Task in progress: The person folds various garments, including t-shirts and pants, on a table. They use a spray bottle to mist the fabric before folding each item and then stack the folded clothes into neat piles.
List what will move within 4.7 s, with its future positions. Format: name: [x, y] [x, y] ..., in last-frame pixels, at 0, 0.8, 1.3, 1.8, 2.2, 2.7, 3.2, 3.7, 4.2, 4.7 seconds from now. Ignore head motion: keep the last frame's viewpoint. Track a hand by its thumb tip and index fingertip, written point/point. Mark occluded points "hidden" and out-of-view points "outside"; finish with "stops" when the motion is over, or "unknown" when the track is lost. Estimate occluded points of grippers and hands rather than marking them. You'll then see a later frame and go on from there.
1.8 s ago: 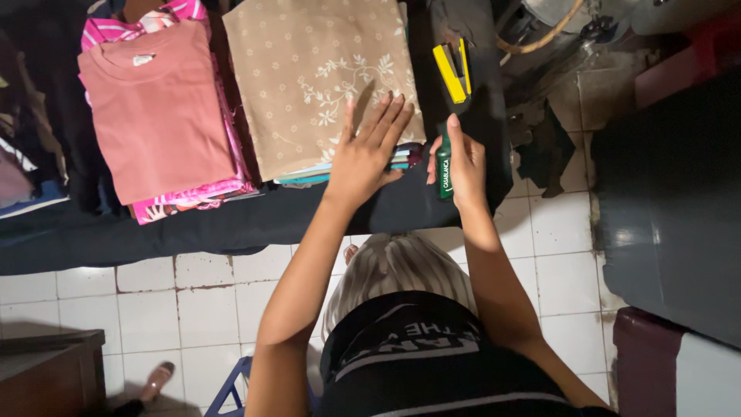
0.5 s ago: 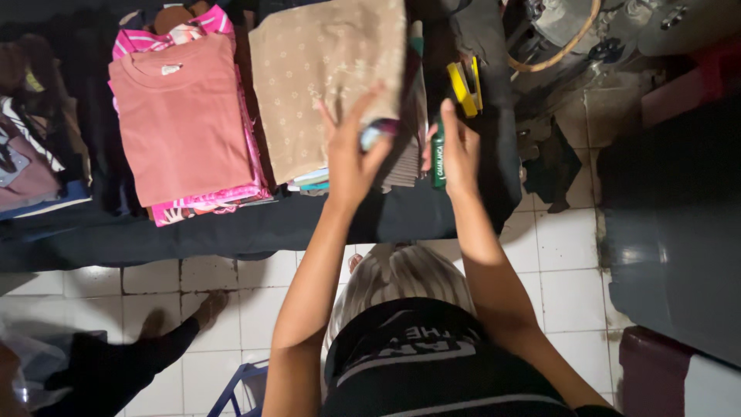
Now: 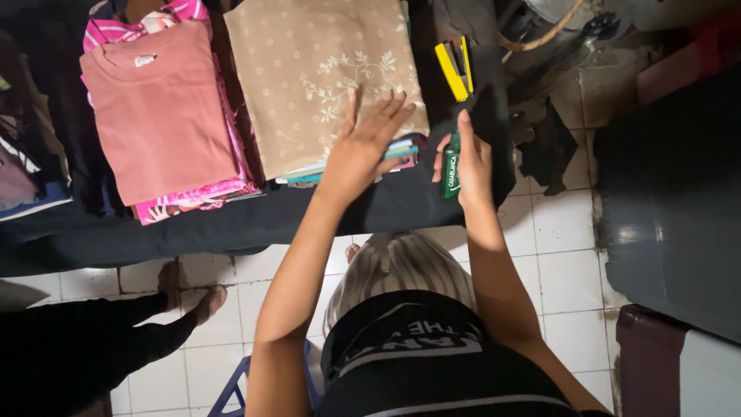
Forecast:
green spray bottle: [452, 164] [407, 142] [435, 151] [446, 162] [460, 155] [471, 128] stops
folded cloth stack with beige floral top: [326, 88] [290, 59] [325, 78] [325, 78] [325, 78] [325, 78] [325, 78] [325, 78] [325, 78] [296, 19]
left hand: [406, 163]/[411, 103] [316, 80]/[281, 45] [402, 158]/[409, 108] [375, 152]/[417, 122] [364, 189]/[350, 164] [355, 197]/[365, 187] [383, 199]/[395, 190] [324, 186]/[312, 177] [295, 173]/[301, 157] [285, 129]/[267, 101]
right hand: [467, 114]/[445, 148] [401, 90]/[392, 124] [448, 98]/[425, 125] [420, 143]/[427, 127] [427, 149]/[446, 123] [422, 166]/[420, 175] [410, 162]/[405, 168] [403, 146]/[396, 148] [312, 157]/[307, 112] [308, 89]/[324, 59]

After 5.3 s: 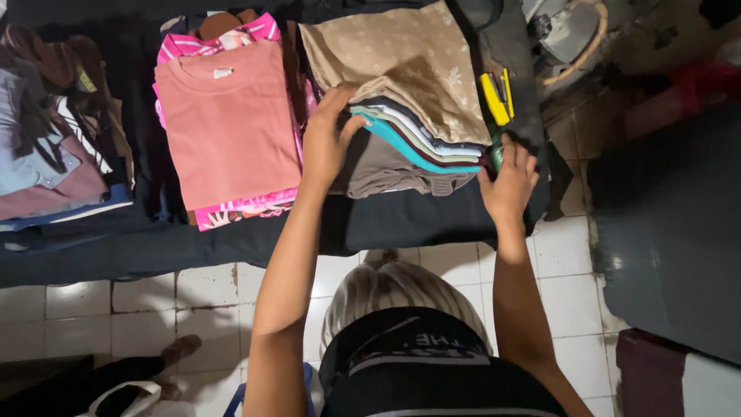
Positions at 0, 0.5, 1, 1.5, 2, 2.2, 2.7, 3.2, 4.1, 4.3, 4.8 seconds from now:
green spray bottle: [498, 156] [457, 174] [409, 148] [437, 146] [415, 164] [420, 151] [421, 51] [508, 136] hidden hidden hidden
folded cloth stack with beige floral top: [399, 83] [398, 44] [410, 45] [401, 58] [394, 66] [390, 67] [390, 67] [390, 67] [398, 90] [398, 87] [408, 110]
left hand: [370, 123]/[362, 93] [386, 81]/[374, 48] [407, 68]/[397, 35] [404, 82]/[392, 44] [350, 138]/[328, 84] [343, 146]/[331, 118] [335, 171]/[338, 136] [336, 147]/[344, 148] [349, 167]/[353, 173] [353, 153]/[353, 159] [350, 196]/[363, 202]
right hand: [484, 166]/[503, 139] [468, 152]/[463, 113] [390, 138]/[416, 117] [415, 133]/[450, 115] [394, 153]/[415, 126] [400, 143]/[416, 113] [402, 60]/[406, 14] [490, 135]/[508, 105] [466, 158]/[469, 123] [472, 143]/[473, 113] [482, 186]/[492, 169]

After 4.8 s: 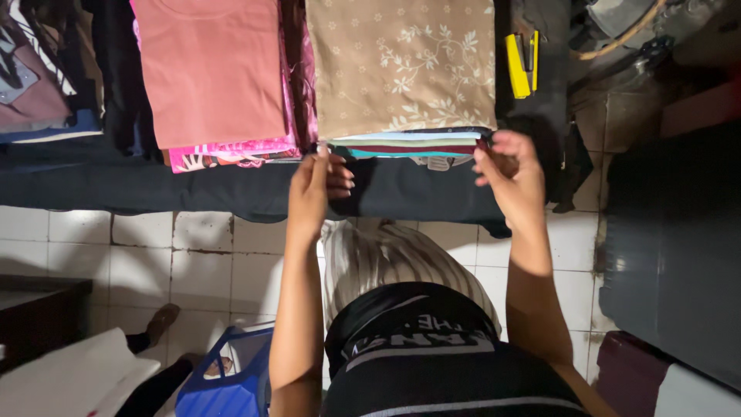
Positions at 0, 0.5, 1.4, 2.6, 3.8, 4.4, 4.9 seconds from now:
folded cloth stack with beige floral top: [402, 58] [402, 58] outside outside outside outside outside
left hand: [327, 152]/[342, 161] [428, 180]/[444, 175] [299, 128]/[322, 119] outside outside outside outside
right hand: [476, 155]/[489, 135] [464, 137]/[466, 142] [482, 103]/[480, 93] outside outside outside outside

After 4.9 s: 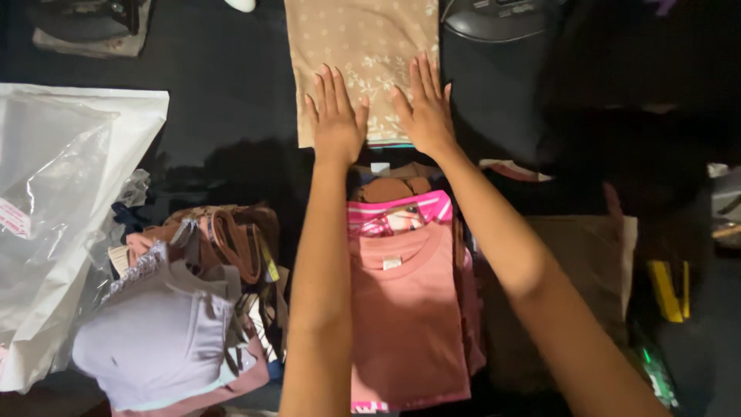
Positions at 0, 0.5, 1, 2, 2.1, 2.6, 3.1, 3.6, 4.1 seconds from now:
green spray bottle: [656, 373] [656, 373] [656, 373] [656, 373] [656, 373] [656, 373] [656, 373] [674, 366] [660, 396]
folded taupe garment: [562, 290] [562, 290] [562, 290] [512, 281] [516, 283] [525, 286] stops
left hand: [365, 101]/[333, 70] [496, 210]/[485, 168] [631, 401]/[614, 335] outside/[678, 388] outside/[682, 390] outside/[677, 386] outside/[656, 387] [657, 367]/[649, 325] [642, 385]/[623, 344]
right hand: [393, 92]/[415, 57] [566, 253]/[562, 234] outside/[655, 380] [678, 405]/[680, 384] [671, 403]/[677, 382] outside/[664, 380] [666, 338]/[668, 316] [733, 412]/[719, 372] outside/[692, 370]

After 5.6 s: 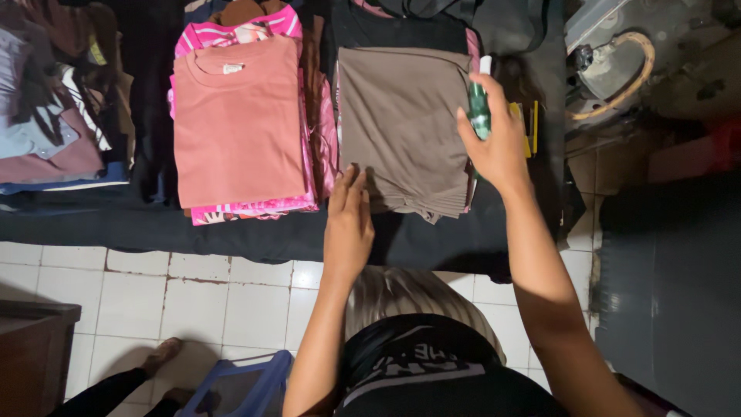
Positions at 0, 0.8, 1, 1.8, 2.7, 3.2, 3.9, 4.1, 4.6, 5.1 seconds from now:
green spray bottle: [478, 109] [508, 177] stops
folded taupe garment: [404, 131] [416, 136] [413, 140] [411, 134] [411, 137] [392, 89] outside outside outside outside
left hand: [365, 195]/[361, 171] [369, 191]/[361, 182] [362, 186]/[358, 178] [373, 186]/[361, 181] [379, 184]/[371, 150] [319, 82]/[311, 29] outside outside outside outside
right hand: [460, 113]/[477, 75] [472, 203]/[477, 192] [471, 209]/[470, 200] [457, 196]/[461, 180] [463, 183]/[468, 139] [412, 95]/[423, 13] outside outside outside outside

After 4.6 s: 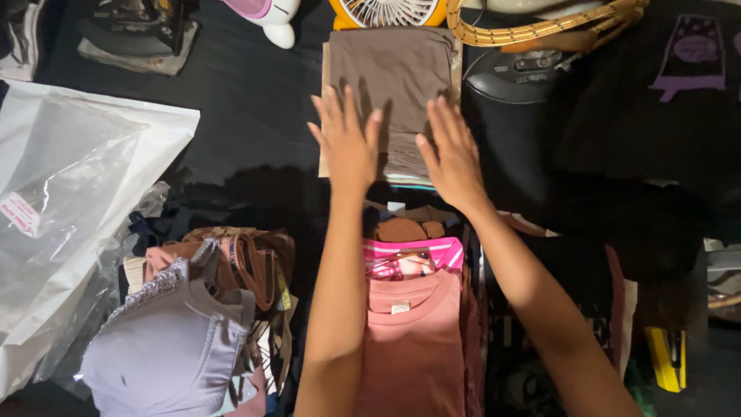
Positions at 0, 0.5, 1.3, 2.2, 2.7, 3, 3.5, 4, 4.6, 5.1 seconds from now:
green spray bottle: [637, 382] [637, 382] [615, 389] [599, 360] [671, 404] [661, 393] [666, 391] outside outside outside
shirt stack with black Rolling Stones T-shirt on top: [550, 330] [550, 330] [550, 330] [539, 308] [593, 354] [600, 357] [633, 392] outside stops
left hand: [378, 125]/[344, 99] [453, 192]/[442, 159] outside outside outside outside outside outside outside/[694, 416] outside/[680, 413]
right hand: [422, 148]/[439, 113] [517, 249]/[527, 215] outside outside outside outside outside outside outside outside

